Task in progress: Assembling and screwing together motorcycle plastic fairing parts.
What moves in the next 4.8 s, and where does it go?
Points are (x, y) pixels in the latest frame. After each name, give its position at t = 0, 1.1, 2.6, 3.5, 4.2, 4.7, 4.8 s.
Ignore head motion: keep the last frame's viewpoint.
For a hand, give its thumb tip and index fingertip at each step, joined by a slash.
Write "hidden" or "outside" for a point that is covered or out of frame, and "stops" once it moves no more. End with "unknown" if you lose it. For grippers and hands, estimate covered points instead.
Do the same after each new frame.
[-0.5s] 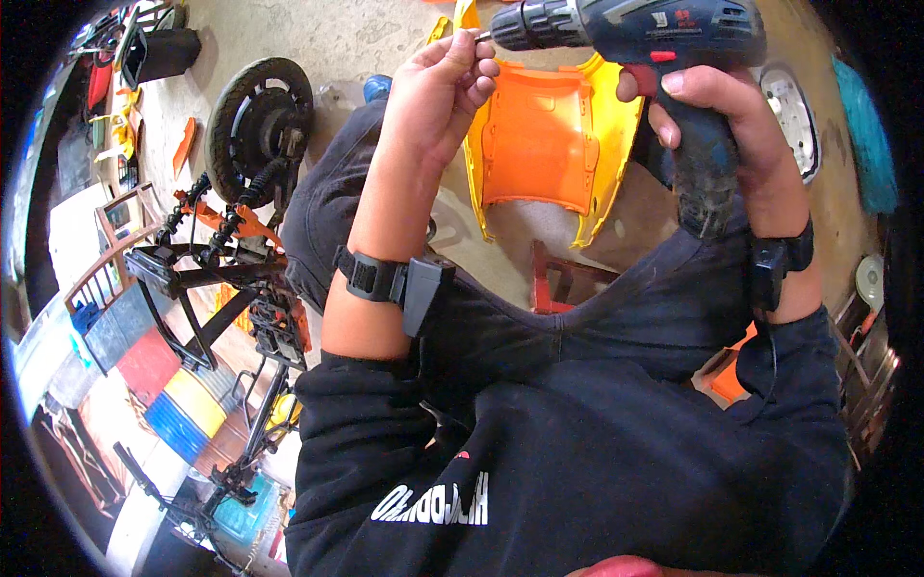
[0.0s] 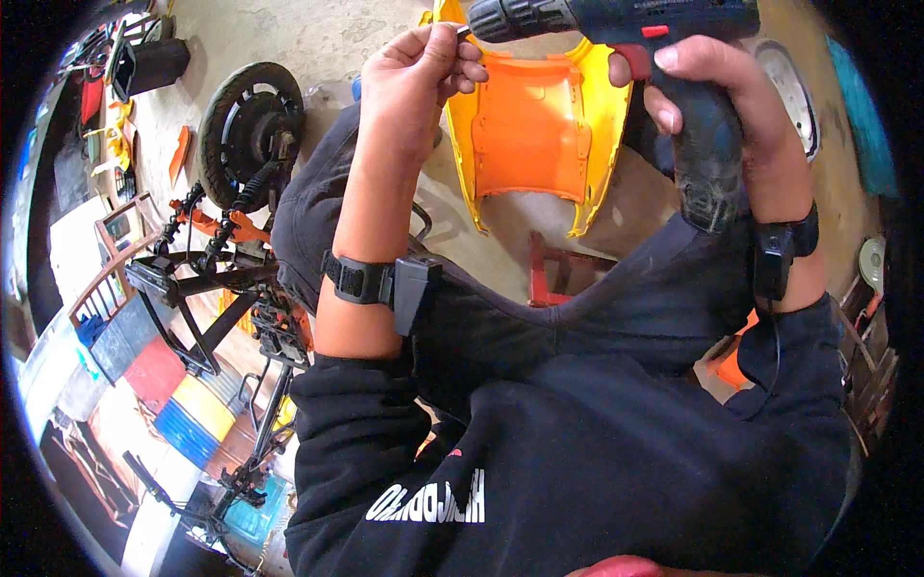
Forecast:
blue cordless drill: (676, 46) (724, 18) (721, 29) (718, 43) (731, 58) (713, 46) (725, 67)
left hand: (448, 27)/(465, 38) (523, 94)/(524, 99) (564, 78)/(566, 72) (567, 78)/(574, 70) (578, 80)/(583, 67) stops
right hand: (668, 55)/(623, 55) (722, 18)/(684, 14) (740, 26)/(727, 72) (736, 23)/(712, 55) (755, 63)/(740, 119) (731, 48)/(711, 93) (742, 71)/(729, 121)

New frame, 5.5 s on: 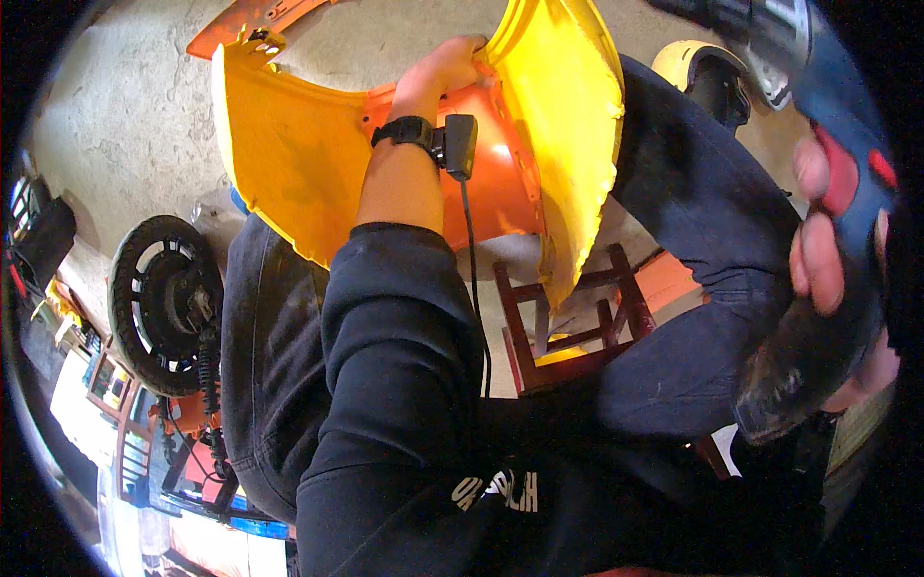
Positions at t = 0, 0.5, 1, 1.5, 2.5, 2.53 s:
blue cordless drill: (837, 166) (762, 69) outside outside (633, 9) (637, 11)
left hand: (488, 83)/(490, 57) (497, 80)/(495, 58) (500, 77)/(494, 53) (501, 80)/(494, 52) (451, 100)/(441, 113) (450, 100)/(442, 113)
right hand: (879, 201)/(814, 187) (747, 17)/outside outside outside outside outside

